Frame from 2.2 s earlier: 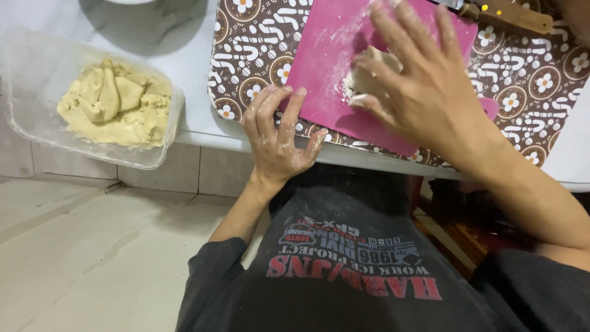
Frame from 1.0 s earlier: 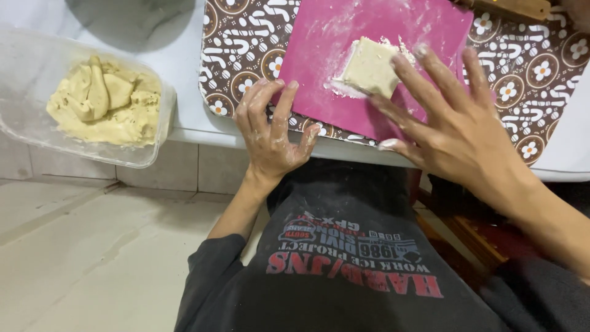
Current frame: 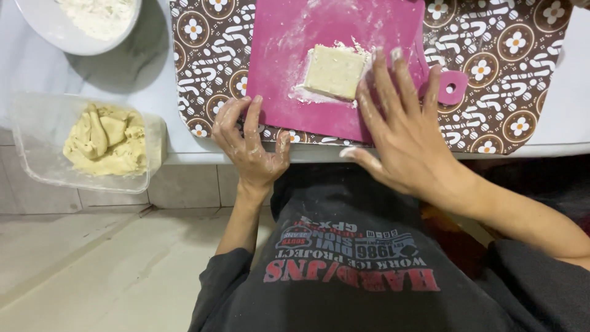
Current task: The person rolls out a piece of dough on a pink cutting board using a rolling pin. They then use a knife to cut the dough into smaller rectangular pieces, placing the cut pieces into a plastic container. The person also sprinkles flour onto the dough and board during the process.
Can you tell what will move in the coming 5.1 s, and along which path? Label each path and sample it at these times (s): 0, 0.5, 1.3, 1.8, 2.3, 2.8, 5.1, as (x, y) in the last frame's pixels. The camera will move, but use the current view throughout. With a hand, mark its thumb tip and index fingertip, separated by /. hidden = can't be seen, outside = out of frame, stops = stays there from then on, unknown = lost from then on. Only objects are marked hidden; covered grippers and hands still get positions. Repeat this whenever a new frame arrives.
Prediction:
flat rectangular piece of dough: (336, 72) (336, 72) (336, 70) (335, 73) (341, 73) (338, 80) (328, 84)
left hand: (284, 132)/(258, 99) (285, 132)/(259, 99) (286, 130)/(261, 99) (301, 122)/(271, 89) (328, 81)/(330, 45) (335, 77)/(335, 53) (325, 101)/(328, 81)
right hand: (339, 153)/(359, 75) (347, 130)/(363, 54) (354, 83)/(349, 46) (363, 99)/(354, 45) (344, 107)/(358, 50) (352, 84)/(354, 55) unknown

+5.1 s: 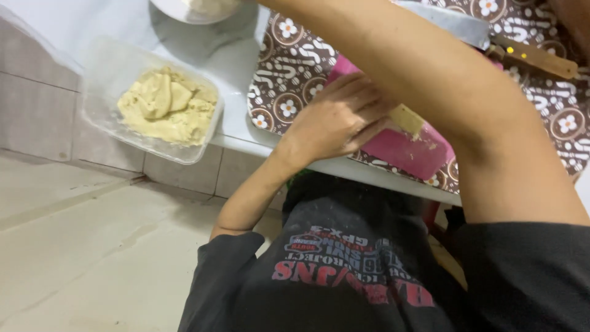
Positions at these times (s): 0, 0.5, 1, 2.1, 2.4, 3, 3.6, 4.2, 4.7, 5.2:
flat rectangular piece of dough: (406, 120) (406, 120) (406, 120) (406, 120) (406, 120) (406, 120) (423, 89) (415, 95) (419, 91) (421, 97)
left hand: (389, 119)/(398, 102) (339, 104)/(342, 87) (338, 99)/(341, 84) (341, 102)/(340, 86) (345, 104)/(341, 85) (346, 100)/(344, 80) (342, 97)/(343, 76) stops

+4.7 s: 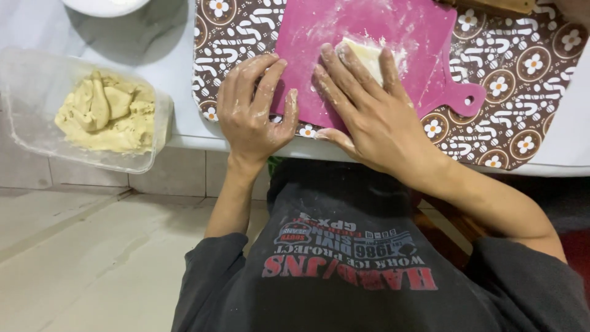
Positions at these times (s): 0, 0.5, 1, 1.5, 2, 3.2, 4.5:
flat rectangular piece of dough: (366, 66) (368, 72) (369, 73) (368, 72) (365, 71) (366, 83) (384, 32)
right hand: (312, 135)/(314, 67) (354, 131)/(375, 57) (362, 132)/(380, 62) (357, 130)/(378, 57) (322, 126)/(314, 69) (370, 89)/(360, 51) (383, 31)/(389, 19)

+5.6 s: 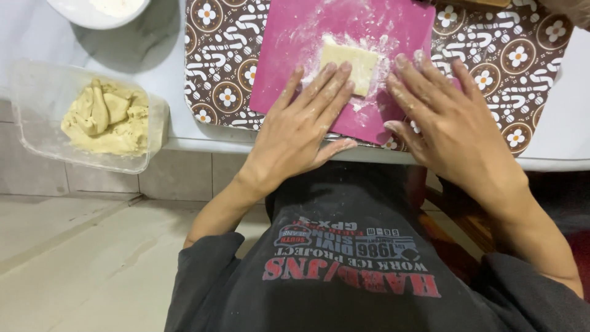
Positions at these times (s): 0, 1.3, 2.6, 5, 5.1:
flat rectangular piece of dough: (348, 68) (345, 65) (345, 82) (341, 70) (343, 71)
left hand: (359, 146)/(354, 79) (386, 137)/(375, 70) (358, 118)/(332, 45) (346, 94)/(363, 58) (338, 94)/(364, 60)
right hand: (388, 127)/(385, 77) (397, 119)/(390, 73) (359, 120)/(362, 81) unknown

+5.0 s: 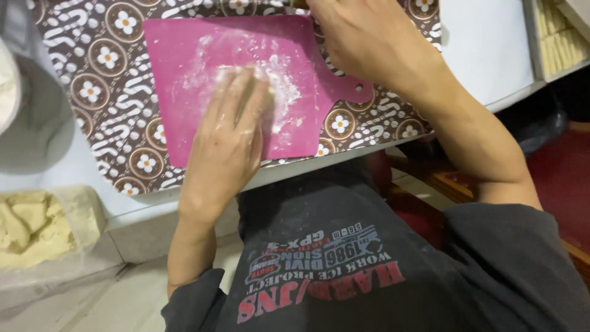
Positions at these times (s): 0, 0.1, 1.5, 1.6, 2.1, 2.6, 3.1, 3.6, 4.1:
flat rectangular piece of dough: (249, 94) (252, 94) (263, 92) stops
knife with wooden handle: hidden hidden (282, 18) (287, 19) (296, 39) (298, 43) (298, 38) (319, 58) (307, 54)
left hand: (263, 116)/(264, 77) (255, 118)/(266, 80) (296, 123)/(249, 69) (307, 123)/(256, 68) (299, 134)/(249, 87) (293, 125)/(249, 75) (301, 161)/(279, 111) (263, 145)/(243, 105) (258, 145)/(246, 114)

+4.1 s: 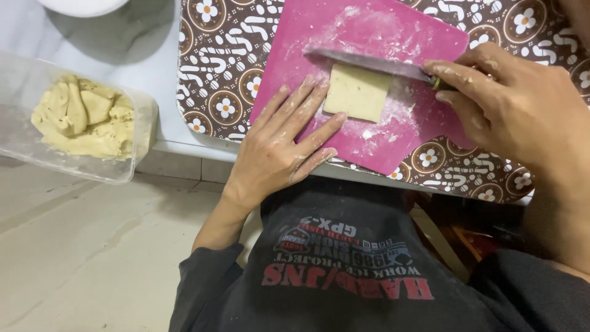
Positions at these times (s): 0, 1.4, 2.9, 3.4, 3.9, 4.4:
knife with wooden handle: (422, 76) (413, 96) (409, 93) (408, 92) (407, 90) (408, 84)
left hand: (338, 147)/(345, 114) (343, 136)/(333, 82) (345, 133)/(334, 75) (344, 132)/(331, 73) (344, 134)/(325, 72) (344, 135)/(324, 73)
right hand: (448, 96)/(436, 62) (444, 119)/(428, 85) (449, 121)/(422, 83) (442, 118)/(421, 80) (434, 108)/(420, 78) (429, 101)/(418, 76)

